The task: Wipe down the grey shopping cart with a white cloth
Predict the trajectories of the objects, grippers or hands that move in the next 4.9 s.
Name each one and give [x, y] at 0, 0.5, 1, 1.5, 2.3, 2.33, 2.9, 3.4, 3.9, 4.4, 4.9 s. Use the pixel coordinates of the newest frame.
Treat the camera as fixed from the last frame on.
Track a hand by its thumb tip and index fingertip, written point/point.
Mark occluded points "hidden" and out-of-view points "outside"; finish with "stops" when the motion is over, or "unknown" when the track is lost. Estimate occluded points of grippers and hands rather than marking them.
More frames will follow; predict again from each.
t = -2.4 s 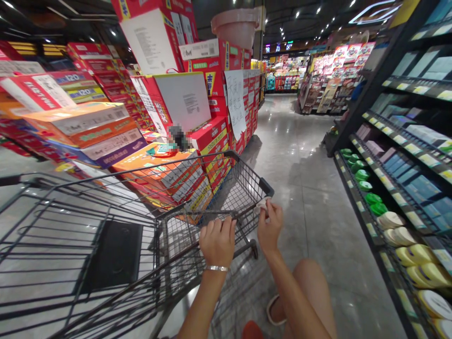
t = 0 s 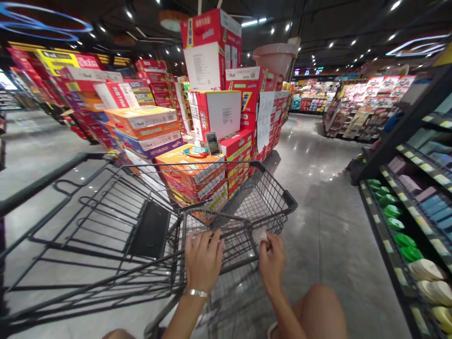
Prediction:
grey wire shopping cart: [194, 218] [184, 222] [180, 222] [177, 224] [167, 229] [168, 229] [163, 231] [160, 235] [152, 237] [146, 239] [141, 246]
white cloth: [263, 236] [231, 246] [230, 253] [223, 255] [177, 275] [178, 274] [144, 291] [170, 282] [153, 295] [132, 297] [150, 298]
left hand: [221, 240]/[221, 232] [174, 258]/[172, 252] [176, 257]/[176, 253] [176, 260]/[176, 252] [137, 279]/[134, 264] [137, 279]/[134, 264] [133, 279]/[136, 267] [136, 282]/[136, 266] [103, 296]/[104, 281] [103, 295]/[104, 282] [100, 299]/[107, 281]
right hand: [265, 242]/[262, 233] [237, 249]/[233, 241] [233, 257]/[229, 251] [227, 259]/[223, 253] [183, 279]/[174, 275] [184, 279]/[176, 275] [159, 295]/[145, 288] [179, 283]/[171, 278] [163, 297]/[153, 291] [144, 299]/[134, 293] [158, 295]/[152, 291]

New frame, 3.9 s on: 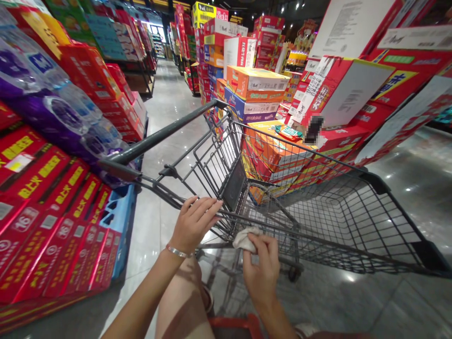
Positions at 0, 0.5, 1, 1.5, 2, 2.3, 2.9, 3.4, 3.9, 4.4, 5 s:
grey wire shopping cart: [260, 193] [256, 192] [251, 196] [245, 194] [243, 191] [243, 192] [239, 190] [242, 191] [240, 191] [243, 191] [247, 191]
white cloth: [246, 238] [230, 228] [239, 237] [216, 231] [218, 226] [223, 228] [202, 222] [210, 225] [199, 221] [204, 225] [213, 227]
left hand: [218, 214]/[222, 204] [219, 214]/[222, 205] [216, 215]/[223, 206] [201, 212]/[203, 204] [203, 212]/[204, 202] [203, 212]/[206, 202] [194, 212]/[206, 202] [200, 213]/[206, 202] [195, 212]/[205, 202] [201, 213]/[206, 201] [211, 212]/[212, 202]
right hand: [252, 246]/[247, 236] [238, 236]/[232, 226] [247, 240]/[241, 233] [226, 236]/[218, 222] [224, 232]/[219, 221] [231, 235]/[225, 224] [210, 228]/[205, 214] [219, 233]/[211, 220] [204, 227]/[196, 214] [214, 229]/[208, 220] [224, 233]/[216, 222]

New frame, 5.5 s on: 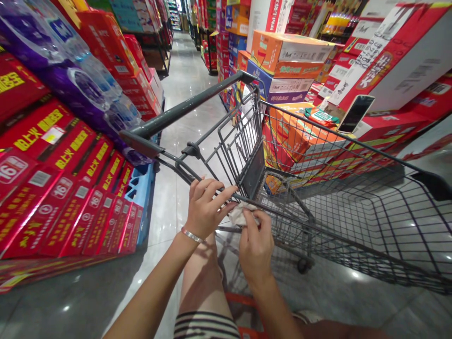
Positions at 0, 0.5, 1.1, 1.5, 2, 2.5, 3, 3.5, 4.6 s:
grey wire shopping cart: [278, 177] [282, 181] [280, 180] [283, 183] [281, 186] [277, 180] [283, 183] [281, 182] [287, 183]
white cloth: [241, 215] [255, 225] [253, 220] [266, 227] [238, 226] [227, 212] [234, 216] [224, 211] [237, 225]
left hand: [237, 200]/[235, 188] [239, 203]/[236, 188] [245, 204]/[240, 191] [241, 202]/[240, 189] [226, 200]/[239, 189] [225, 201]/[240, 191] [222, 200]/[239, 190] [226, 201]/[237, 189] [232, 202]/[238, 190]
right hand: [250, 223]/[242, 211] [267, 237]/[256, 221] [265, 230]/[256, 216] [277, 236]/[268, 222] [250, 235]/[239, 222] [234, 218]/[229, 207] [240, 224]/[234, 211] [230, 217]/[223, 205] [247, 233]/[238, 218]

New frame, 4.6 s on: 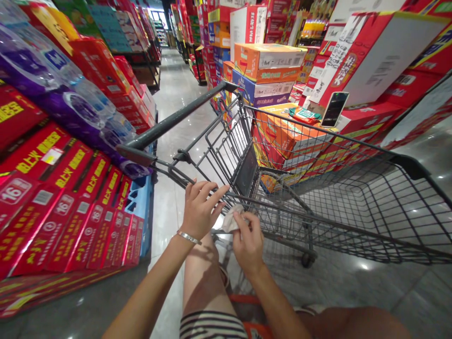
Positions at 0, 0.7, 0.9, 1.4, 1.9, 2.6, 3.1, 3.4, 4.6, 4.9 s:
grey wire shopping cart: [271, 177] [271, 177] [271, 179] [270, 177] [272, 178] [273, 180] [273, 177] [275, 177] [284, 173] [285, 174]
white cloth: [231, 220] [240, 218] [237, 218] [228, 212] [235, 215] [241, 217] [241, 216] [243, 218] [249, 218] [250, 218]
left hand: [224, 199]/[228, 188] [228, 198]/[228, 189] [225, 198]/[228, 189] [224, 197]/[228, 188] [225, 196]/[228, 187] [230, 202]/[228, 183] [233, 199]/[228, 186] [233, 199]/[228, 186] [240, 201]/[238, 187] [239, 200]/[238, 187]
right hand: [241, 227]/[231, 214] [245, 224]/[239, 211] [245, 225]/[238, 212] [238, 221]/[231, 203] [241, 223]/[234, 213] [250, 225]/[241, 214] [249, 222]/[241, 212] [250, 224]/[243, 216] [258, 226]/[250, 215] [257, 226]/[250, 217]

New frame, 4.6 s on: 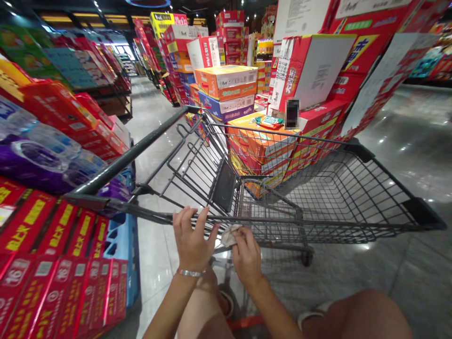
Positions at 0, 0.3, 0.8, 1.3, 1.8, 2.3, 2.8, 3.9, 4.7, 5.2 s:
white cloth: [230, 235] [232, 235] [239, 244] [228, 234] [237, 237] [247, 247] [238, 233] [247, 242] [241, 234] [246, 238]
left hand: [215, 221]/[210, 208] [215, 221]/[210, 208] [216, 221]/[210, 209] [216, 221]/[210, 210] [216, 220]/[209, 210] [216, 223]/[211, 206] [229, 221]/[221, 209] stops
right hand: [240, 242]/[231, 232] [240, 242]/[232, 234] [248, 250]/[240, 241] [239, 239]/[230, 230] [245, 244]/[237, 235] [254, 249]/[247, 244] [248, 241]/[241, 225] [256, 252]/[250, 236] [248, 243]/[240, 235] [254, 243]/[247, 237]

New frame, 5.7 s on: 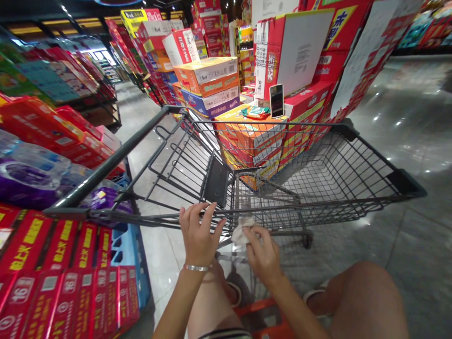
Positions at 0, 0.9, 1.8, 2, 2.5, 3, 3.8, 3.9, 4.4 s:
white cloth: [242, 231] [249, 227] [245, 225] [245, 224] [253, 224] [258, 223] [262, 224] [262, 223] [270, 232]
left hand: [224, 217]/[216, 205] [230, 215]/[222, 206] [239, 216]/[235, 206] [239, 215]/[234, 206] [240, 214]/[233, 206] [249, 216]/[244, 205] stops
right hand: [253, 239]/[243, 230] [255, 234]/[248, 226] [252, 229]/[246, 220] [252, 229]/[246, 219] [258, 230]/[253, 223] [268, 231]/[261, 219] [266, 229]/[262, 220] [266, 228]/[262, 221] [275, 238]/[269, 230]

